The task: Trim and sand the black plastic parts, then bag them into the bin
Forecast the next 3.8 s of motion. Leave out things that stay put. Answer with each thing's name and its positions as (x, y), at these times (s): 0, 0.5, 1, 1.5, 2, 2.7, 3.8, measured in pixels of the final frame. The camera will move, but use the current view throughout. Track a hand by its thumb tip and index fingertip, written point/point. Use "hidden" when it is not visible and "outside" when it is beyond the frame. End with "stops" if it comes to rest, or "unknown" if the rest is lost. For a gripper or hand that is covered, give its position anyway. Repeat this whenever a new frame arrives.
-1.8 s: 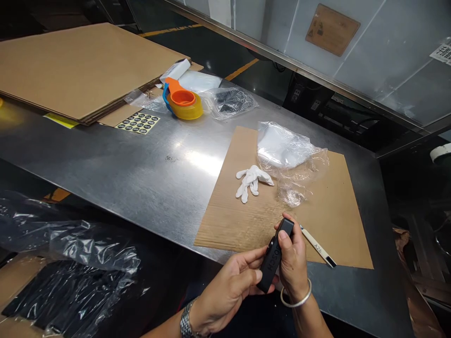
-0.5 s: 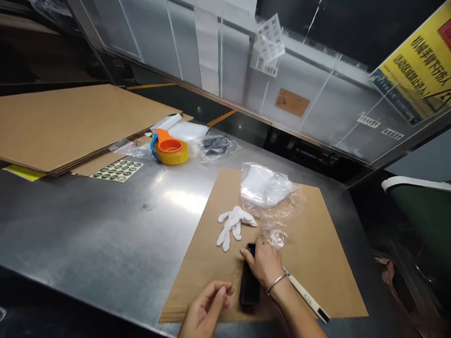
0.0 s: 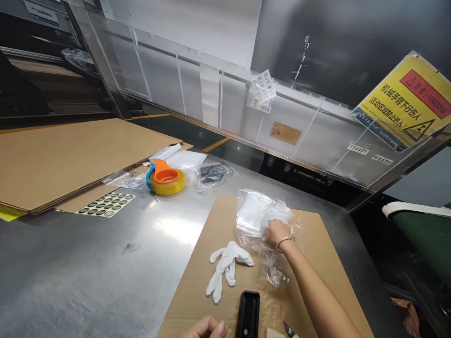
black plastic shell: (248, 316) (248, 316) (248, 316) (248, 316) (248, 316) (259, 336) (213, 330)
small clear plastic bag: hidden (270, 233) (262, 267) (228, 334) (221, 328) (197, 316) outside
right hand: (264, 227)/(267, 223) (271, 225)/(274, 222) (263, 288)/(257, 273) (253, 315)/(261, 324) outside outside outside

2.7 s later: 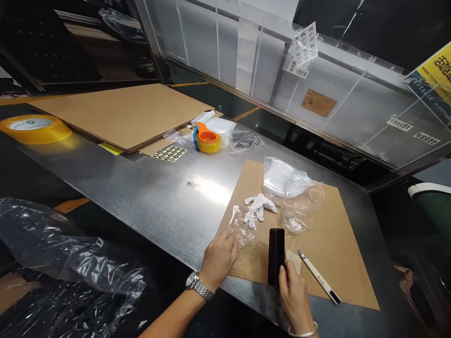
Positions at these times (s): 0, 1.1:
black plastic shell: (276, 257) (246, 246)
small clear plastic bag: (241, 228) (243, 244)
left hand: (236, 240)/(241, 238) (258, 273)/(261, 269)
right hand: (281, 267)/(276, 272) (259, 260)/(263, 248)

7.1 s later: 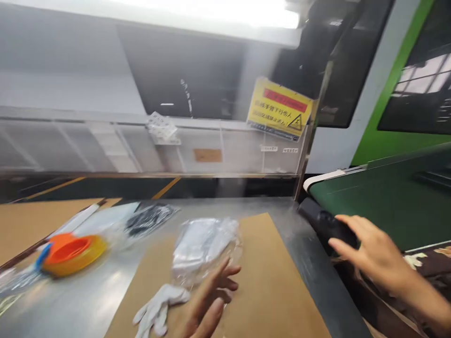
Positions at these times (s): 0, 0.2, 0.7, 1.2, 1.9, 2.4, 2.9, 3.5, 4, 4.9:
black plastic shell: (328, 226) outside outside outside outside outside outside outside outside outside
left hand: (214, 296)/(220, 265) outside/(192, 304) outside outside outside outside outside outside outside outside
right hand: (330, 237)/(334, 218) outside/(224, 337) outside outside outside outside outside outside outside outside

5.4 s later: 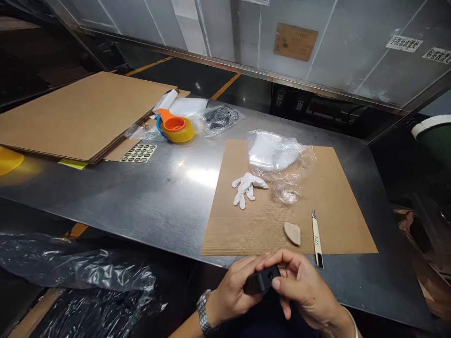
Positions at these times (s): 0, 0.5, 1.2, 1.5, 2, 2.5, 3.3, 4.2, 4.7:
black plastic shell: (262, 280) (263, 278) (262, 286) (262, 290) (262, 295) (263, 295) (248, 252) (232, 246) (230, 247)
cream-handled trimming knife: (317, 238) (317, 238) (317, 238) (317, 238) (317, 238) (317, 238) (316, 232) (284, 284) (280, 289)
left hand: (264, 288)/(274, 262) (269, 288)/(275, 274) (258, 256)/(279, 287) (258, 263)/(279, 294) (256, 262)/(281, 301) (257, 265)/(282, 297) (236, 231)/(259, 240) (216, 228)/(240, 229) (212, 232)/(238, 231)
right hand: (271, 282)/(263, 269) (273, 279)/(264, 268) (275, 257)/(271, 252) (276, 268)/(270, 259) (278, 277)/(274, 268) (278, 278)/(274, 268) (306, 227)/(311, 222) (286, 291)/(268, 267) (276, 291)/(269, 269)

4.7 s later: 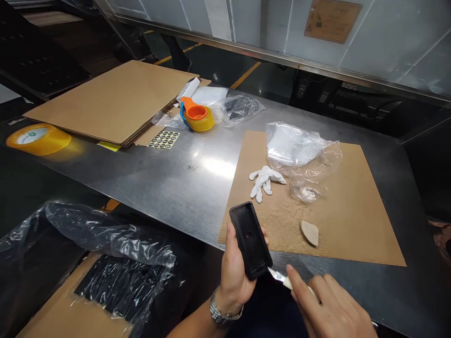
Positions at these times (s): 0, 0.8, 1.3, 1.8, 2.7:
cream-handled trimming knife: (302, 291) (300, 291) (299, 289) (303, 279) (295, 280)
left hand: (233, 223)/(259, 224) (233, 223)/(261, 227) (234, 224)/(260, 227) (239, 220)/(262, 228) (245, 221)/(264, 230)
right hand: (297, 292)/(290, 268) (304, 291)/(290, 271) (307, 292)/(292, 271) (308, 283)/(303, 284) (298, 278)/(306, 291)

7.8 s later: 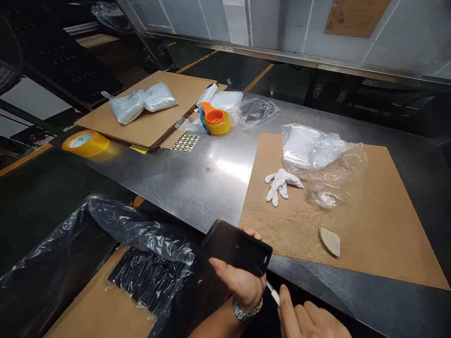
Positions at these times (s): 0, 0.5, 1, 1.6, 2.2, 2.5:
black plastic shell: (237, 249) (239, 248) (250, 241) (262, 244) (267, 246) (268, 249)
cream-handled trimming knife: hidden hidden (294, 289) (278, 279) (301, 259) (296, 256)
left hand: (211, 253)/(226, 221) (215, 250)/(227, 221) (229, 232)/(254, 228) (245, 227)/(270, 233) (252, 229)/(274, 233) (254, 231)/(276, 236)

